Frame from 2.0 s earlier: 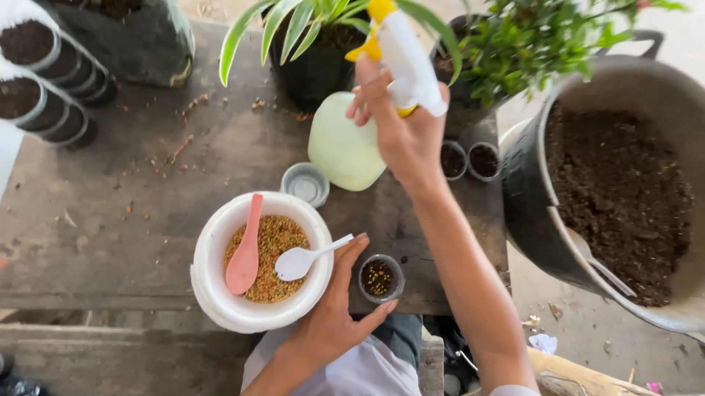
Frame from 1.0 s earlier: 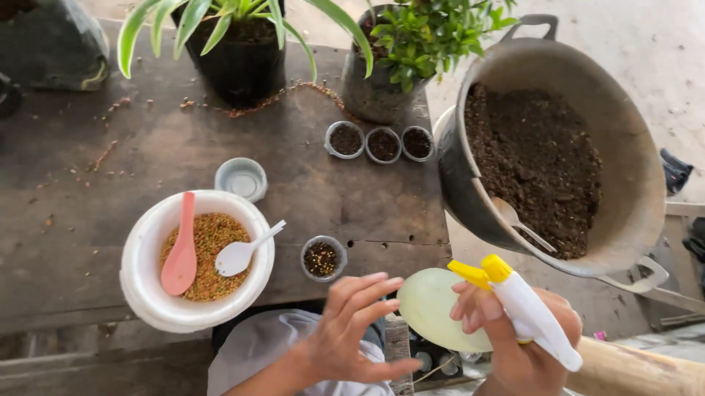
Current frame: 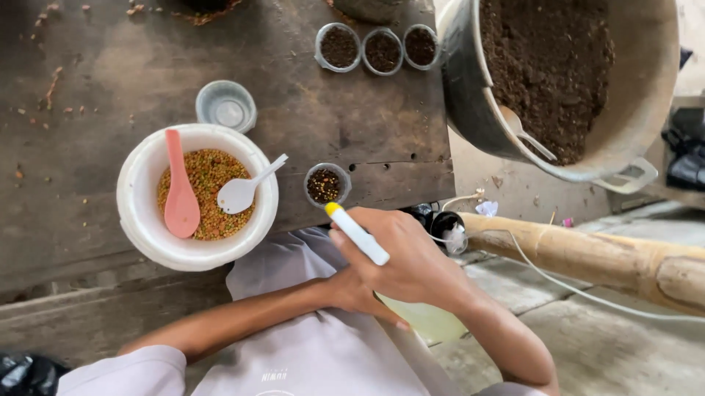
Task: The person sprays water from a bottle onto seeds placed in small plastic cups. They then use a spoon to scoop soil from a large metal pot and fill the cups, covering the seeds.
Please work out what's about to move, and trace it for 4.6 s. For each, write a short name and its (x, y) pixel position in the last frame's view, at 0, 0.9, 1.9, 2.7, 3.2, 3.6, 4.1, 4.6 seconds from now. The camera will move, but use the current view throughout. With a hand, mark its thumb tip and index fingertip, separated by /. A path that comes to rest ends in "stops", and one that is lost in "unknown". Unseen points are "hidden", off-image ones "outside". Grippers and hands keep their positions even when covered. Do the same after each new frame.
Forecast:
spray bottle with yellow nozzle: (402, 288) (415, 274) (423, 283) (503, 251) (476, 170) (452, 142) (440, 176) (404, 192)
small clear plastic cup of soil and seeds: (327, 185) (327, 185) (327, 185) (327, 185) (327, 185) (319, 152) (314, 113) (314, 113)
white tub of seeds with two scoops: (197, 197) (197, 197) (197, 197) (197, 197) (151, 186) (139, 192) stops
left hand: (404, 325)/(419, 265) (420, 319)/(434, 272) (413, 322)/(438, 291) (444, 296)/(450, 201) (300, 226)/(278, 208) (325, 166)/(301, 128) (416, 240)/(414, 141) (414, 252)/(399, 202)
right hand: (337, 235)/(354, 247) (344, 207)/(383, 222) (349, 213)/(383, 222) (564, 237)/(502, 189) (585, 165)/(546, 136) (532, 148)/(535, 114) (435, 136)/(426, 163) (331, 123)/(338, 152)

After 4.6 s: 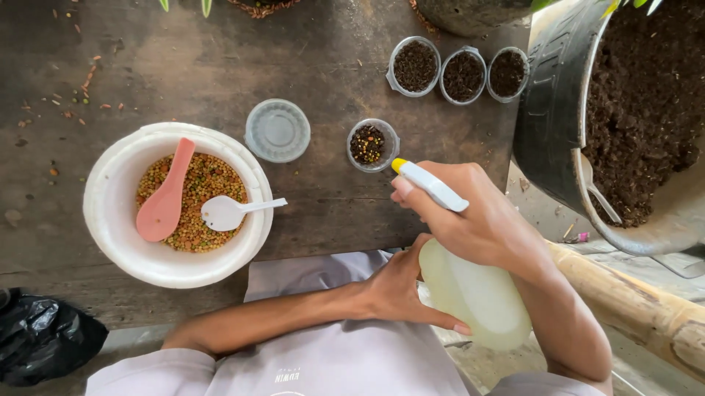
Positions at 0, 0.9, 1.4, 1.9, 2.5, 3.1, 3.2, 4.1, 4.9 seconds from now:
spray bottle with yellow nozzle: (463, 264) (534, 214) (491, 196) (404, 141) (298, 90) (203, 27) (206, 17) (193, 55) (193, 55)
small clear plastic cup of soil and seeds: (372, 145) (372, 145) (371, 197) (386, 211) (367, 200) (372, 186) (373, 187) (401, 177) (492, 221)
left hand: (460, 327)/(445, 250) (416, 175)/(393, 125) (393, 209)/(374, 165) (403, 223)/(399, 186) (384, 197)/(373, 179) (388, 206)/(370, 161) (388, 208)/(370, 164) (419, 199)/(405, 153) (510, 243)/(524, 197)
right hand: (402, 182)/(399, 207) (677, 251)/(657, 214) (639, 205)/(570, 146) (500, 73)/(452, 22) outside outside outside (467, 152)/(459, 142) (677, 220)/(670, 210)

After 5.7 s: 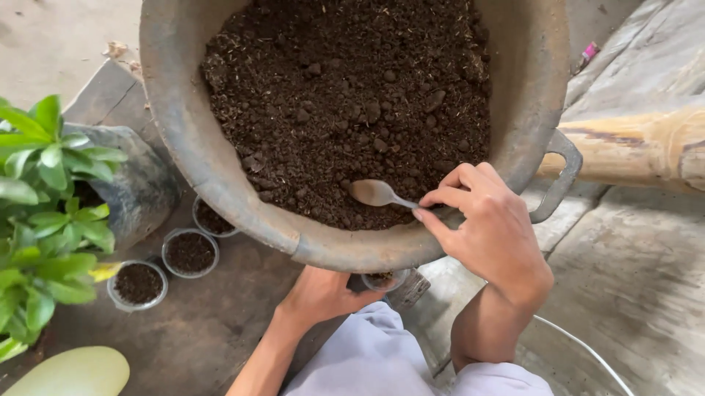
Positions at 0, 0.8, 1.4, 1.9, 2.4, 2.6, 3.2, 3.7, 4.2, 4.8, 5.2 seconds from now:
small clear plastic cup of soil and seeds: (382, 277) (374, 276) (377, 274) (378, 271) (379, 271) (378, 268) (384, 305) (274, 228) (293, 155) (293, 163) (294, 165)
soil-stained spoon: (391, 197) (428, 220) (386, 205) (394, 183) (370, 191) (414, 190) (385, 212) (406, 187) (415, 207) (403, 216) (395, 217)
left hand: (392, 284)/(376, 255) (383, 286)/(370, 240) (385, 284)/(371, 241) (384, 279)/(375, 238) (385, 283)/(375, 241) (382, 282)/(371, 239) (381, 326)/(390, 281) (274, 257)/(279, 198) (292, 183)/(296, 125) (287, 190)/(304, 132) (287, 193)/(307, 136)
right hand: (417, 211)/(422, 204) (443, 234)/(438, 226) (389, 216)/(398, 224) (405, 193)/(399, 189) (387, 202)/(375, 196) (428, 204)/(418, 198) (398, 221)/(388, 216) (418, 197)/(413, 191) (421, 214)/(419, 213) (412, 221)/(406, 219) (405, 217)/(400, 216)

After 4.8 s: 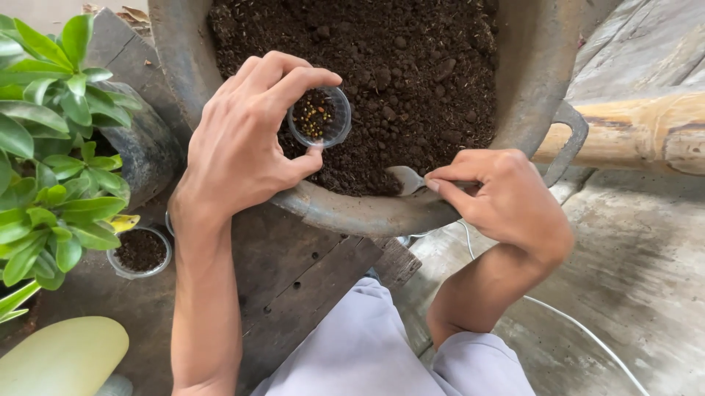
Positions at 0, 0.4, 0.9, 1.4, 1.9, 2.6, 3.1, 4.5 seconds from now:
small clear plastic cup of soil and seeds: (319, 116) (320, 118) (324, 135) (322, 132) (322, 131) (324, 122) (324, 121) (320, 136)
soil-stained spoon: (419, 181) (412, 181) (409, 142) (344, 122) (343, 129) (447, 176) (424, 177) (367, 139)
left hand: (311, 146)/(334, 82) (310, 149)/(335, 87) (332, 169)/(333, 109) (327, 164)/(329, 105) (328, 164)/(330, 105) (333, 157)/(329, 97) (334, 157)/(329, 96) (339, 172)/(323, 107)
right hand: (431, 183)/(423, 183) (426, 178)/(420, 177) (430, 137)/(426, 139) (364, 126)/(362, 121) (369, 137)/(362, 135) (463, 183)/(453, 188) (428, 184)/(423, 185) (381, 140)/(379, 143)

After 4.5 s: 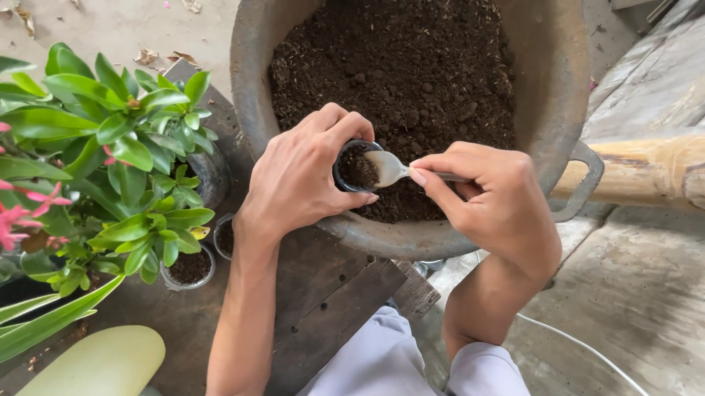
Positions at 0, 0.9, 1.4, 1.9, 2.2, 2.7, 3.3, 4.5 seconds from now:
small clear plastic cup of soil and seeds: (359, 167) (359, 163) (360, 165) (359, 165) (359, 165) (360, 166) (358, 159) (356, 152)
soil-stained spoon: (403, 171) (379, 157) (384, 158) (393, 161) (384, 163) (383, 159) (451, 169) (432, 195)
left hand: (374, 199)/(364, 143) (369, 197)/(361, 140) (371, 199)/(361, 140) (370, 199)/(361, 140) (372, 199)/(361, 140) (374, 198)/(360, 140) (367, 186)/(360, 136) (371, 164)/(375, 130)
right hand: (416, 171)/(413, 174) (390, 156)/(384, 154) (394, 153)/(395, 157) (401, 152)/(406, 160) (393, 159)/(395, 162) (387, 156)/(390, 159) (477, 154)/(462, 170) (438, 198)/(432, 198)

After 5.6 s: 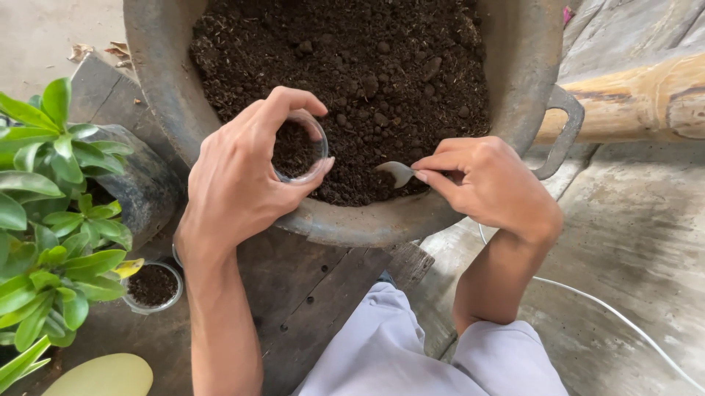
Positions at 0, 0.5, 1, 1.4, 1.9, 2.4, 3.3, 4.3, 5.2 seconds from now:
soil-stained spoon: (408, 173) (433, 162) (347, 148) (328, 148) (325, 150) (327, 150) (331, 151) (424, 168) (402, 186)
left hand: (323, 161)/(318, 116) (329, 173)/(297, 119) (337, 177)/(318, 109) (331, 175)/(311, 127) (336, 180)/(303, 124) (335, 177)/(302, 125) (336, 182)/(304, 129) (325, 163)/(325, 115) (337, 173)/(312, 119)
right hand: (416, 174)/(411, 172) (453, 170)/(448, 162) (365, 156)/(358, 146) (334, 158)/(347, 155) (344, 154)/(337, 145) (341, 151)/(340, 150) (352, 148)/(348, 147) (433, 164)/(431, 164) (418, 184)/(410, 178)

